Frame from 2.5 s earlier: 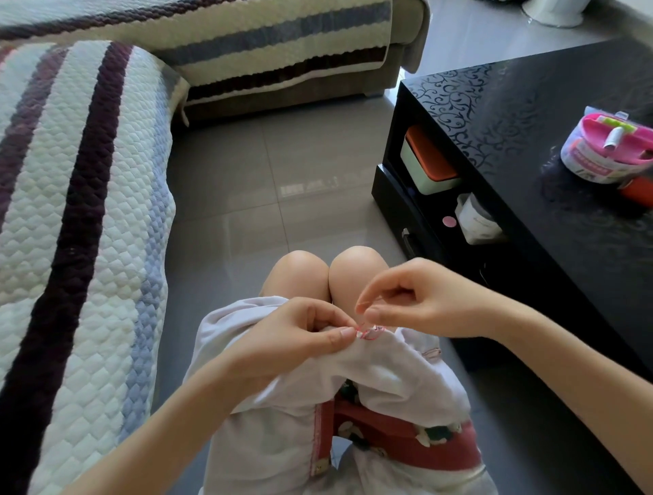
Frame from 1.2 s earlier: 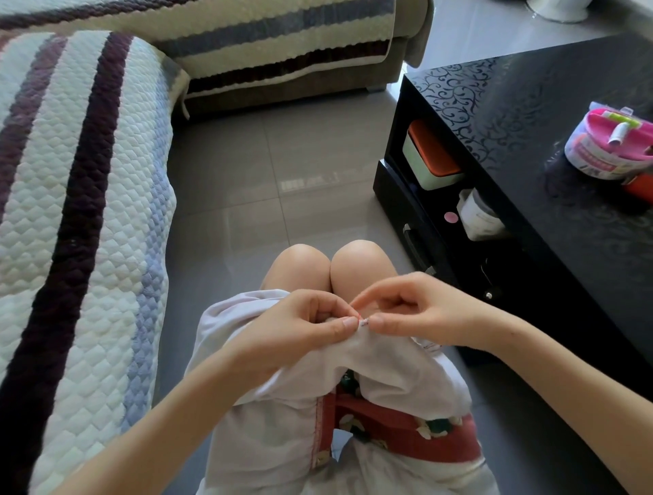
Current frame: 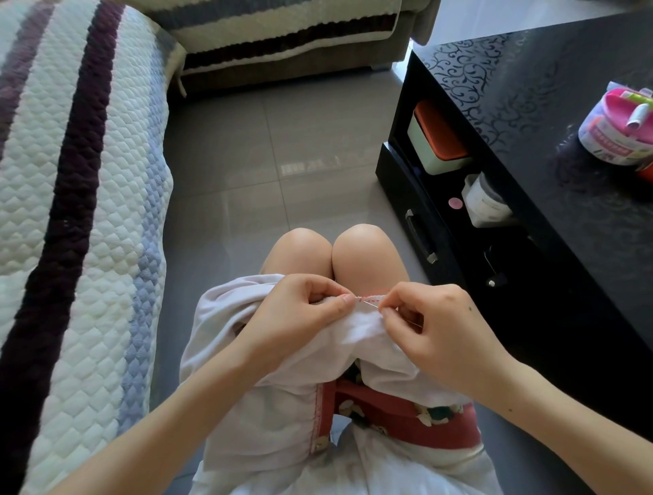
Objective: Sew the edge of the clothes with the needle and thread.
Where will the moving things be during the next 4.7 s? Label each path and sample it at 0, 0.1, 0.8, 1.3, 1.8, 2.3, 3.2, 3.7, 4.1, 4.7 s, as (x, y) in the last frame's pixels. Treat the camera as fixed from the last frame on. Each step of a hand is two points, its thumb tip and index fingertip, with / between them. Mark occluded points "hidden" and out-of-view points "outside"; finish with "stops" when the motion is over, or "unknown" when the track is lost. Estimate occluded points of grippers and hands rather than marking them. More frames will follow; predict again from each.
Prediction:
sewing needle with red thread: (370, 304) (370, 304) (370, 308) (372, 308) (366, 306) (357, 300) (440, 188) (422, 178) (372, 288) (375, 280)
left hand: (353, 294)/(360, 305) (353, 294)/(360, 305) (358, 299)/(361, 310) (365, 301)/(369, 316) (361, 303)/(369, 319) (364, 297)/(368, 311) (364, 288)/(373, 300) (368, 295)/(373, 307) (373, 295)/(375, 307) (368, 299)/(371, 309)
right hand: (384, 310)/(385, 320) (382, 310)/(385, 321) (380, 309)/(376, 319) (382, 307)/(373, 315) (371, 309)/(366, 313) (371, 300)/(369, 284) (437, 208)/(442, 213) (421, 190)/(415, 189) (363, 289)/(374, 299) (371, 287)/(384, 294)

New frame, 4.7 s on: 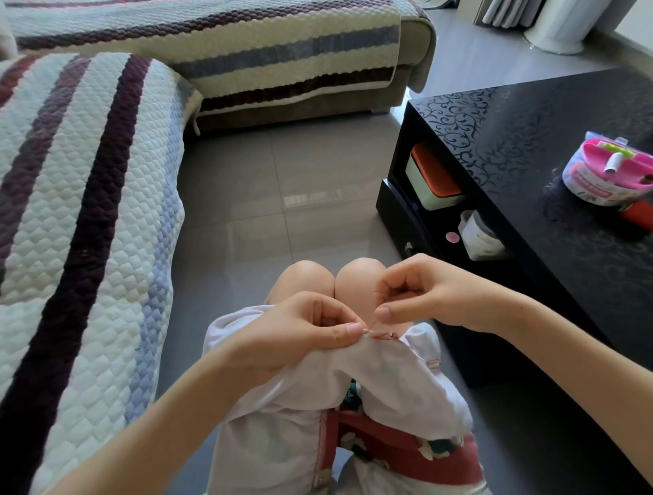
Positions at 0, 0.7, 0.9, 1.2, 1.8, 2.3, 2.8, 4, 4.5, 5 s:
sewing needle with red thread: (377, 311) (379, 285) (376, 330) (406, 332) (409, 319) (402, 327) (377, 329) (374, 330) stops
left hand: (369, 330)/(373, 339) (362, 333)/(365, 344) (364, 337)/(360, 347) (364, 338)/(357, 347) (345, 336)/(350, 336) (366, 330)/(368, 330) (357, 322)/(361, 326) (361, 324)/(371, 331) (364, 329)/(373, 337) (368, 331)/(380, 341)
right hand: (372, 318)/(385, 324) (368, 295)/(364, 290) (368, 343)/(385, 354) (386, 343)/(411, 357) (402, 329)/(404, 333) (401, 327)/(399, 324) (390, 333)/(388, 347) (385, 334)/(378, 342) (390, 341)/(372, 338) (378, 338)/(374, 344)

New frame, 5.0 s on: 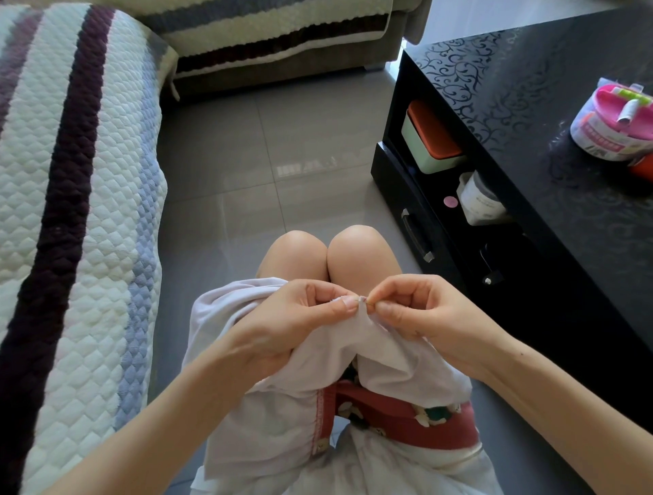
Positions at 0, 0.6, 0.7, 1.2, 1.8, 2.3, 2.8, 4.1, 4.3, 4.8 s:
sewing needle with red thread: (363, 300) (360, 287) (356, 288) (353, 279) (493, 123) (361, 287) (364, 248) (358, 299) (355, 299) (353, 303)
left hand: (360, 302)/(373, 313) (362, 289)/(373, 301) (363, 291)/(373, 302) (361, 285)/(362, 303) (356, 303)/(369, 310) (356, 301)/(369, 309) (358, 308)/(364, 315) (333, 291)/(343, 301) (335, 291)/(345, 301) (343, 295)/(350, 303)
right hand: (371, 309)/(367, 316) (366, 291)/(368, 296) (367, 290)/(368, 284) (358, 264)/(350, 278) (495, 125)/(492, 125) (351, 280)/(354, 298) (365, 246)/(371, 255) (374, 302)/(369, 310) (368, 302)/(366, 310) (367, 306)/(365, 312)

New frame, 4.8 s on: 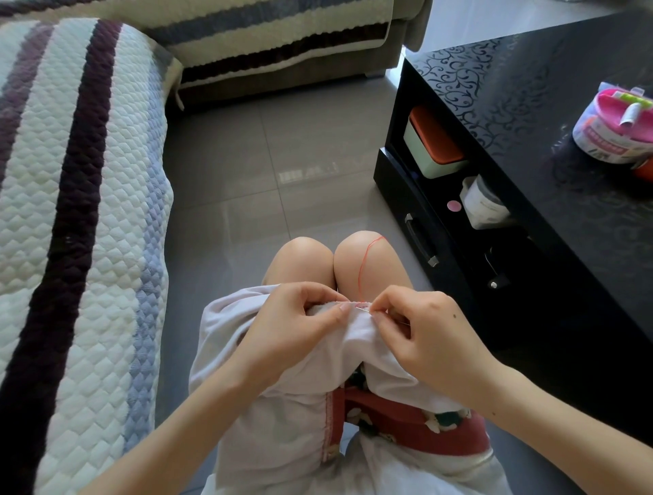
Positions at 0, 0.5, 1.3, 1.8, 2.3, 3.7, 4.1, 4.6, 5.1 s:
sewing needle with red thread: (362, 308) (366, 306) (369, 307) (361, 305) (342, 319) (382, 269) (397, 248) (414, 309) (401, 302)
left hand: (352, 301)/(359, 309) (354, 301)/(362, 312) (355, 307)/(369, 314) (369, 309)/(376, 321) (358, 316)/(358, 330) (365, 326)/(377, 330) (360, 324)/(371, 327) (350, 309)/(358, 316) (353, 301)/(355, 313)
right hand: (376, 312)/(373, 318) (377, 308)/(372, 317) (377, 314)/(375, 316) (366, 302)/(362, 296) (354, 305)/(345, 322) (375, 274)/(389, 283) (393, 253)/(392, 256) (395, 327)/(422, 334) (402, 305)/(402, 318)

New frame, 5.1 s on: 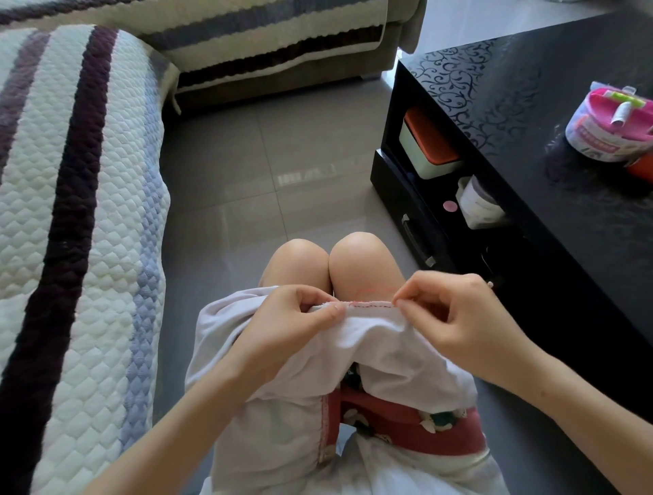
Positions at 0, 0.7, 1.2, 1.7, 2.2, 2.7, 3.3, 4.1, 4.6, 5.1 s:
sewing needle with red thread: (393, 302) (360, 311) (358, 313) (364, 313) (359, 315) (352, 307) (336, 312) (500, 151) (357, 306) (377, 251)
left hand: (346, 302)/(348, 314) (342, 303)/(349, 311) (353, 308)/(358, 315) (350, 306)/(360, 316) (357, 315)/(366, 325) (360, 312)/(369, 318) (357, 316)/(355, 333) (355, 330)/(366, 337) (354, 322)/(365, 326) (346, 321)/(353, 326)
right hand: (394, 305)/(394, 318) (372, 316)/(371, 329) (363, 313)/(359, 329) (375, 316)/(365, 322) (363, 318)/(358, 325) (356, 309)/(360, 320) (344, 299)/(336, 309) (496, 155)/(492, 155) (344, 310)/(357, 321) (374, 253)/(375, 256)

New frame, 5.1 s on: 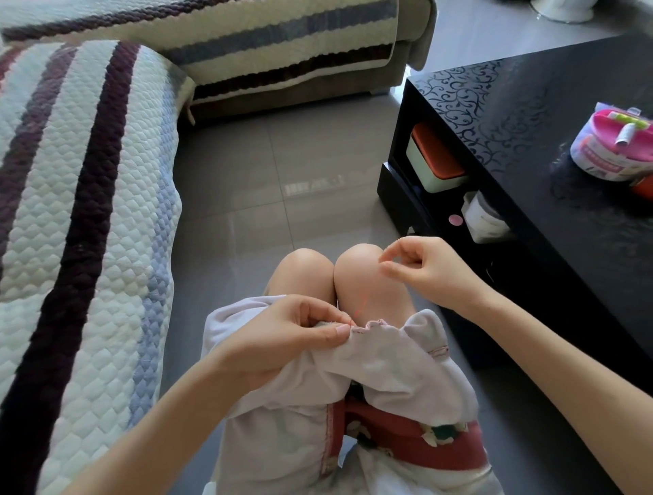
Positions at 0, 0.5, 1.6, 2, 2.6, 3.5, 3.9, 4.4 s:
sewing needle with red thread: (382, 262) (391, 318) (361, 327) (360, 326) (362, 325) (349, 319) (344, 316) (384, 223)
left hand: (350, 330)/(357, 335) (338, 324)/(342, 338) (348, 321)/(352, 323) (352, 322)/(356, 326) (349, 322)/(363, 327) (349, 320)/(362, 327) (363, 319)/(367, 332) (364, 328)/(370, 334)
right hand: (379, 265)/(380, 267) (377, 330)/(397, 340) (378, 334)/(378, 342) (374, 331)/(373, 343) (375, 327)/(369, 335) (355, 321)/(358, 328) (350, 307)/(347, 315) (383, 243)/(385, 250)

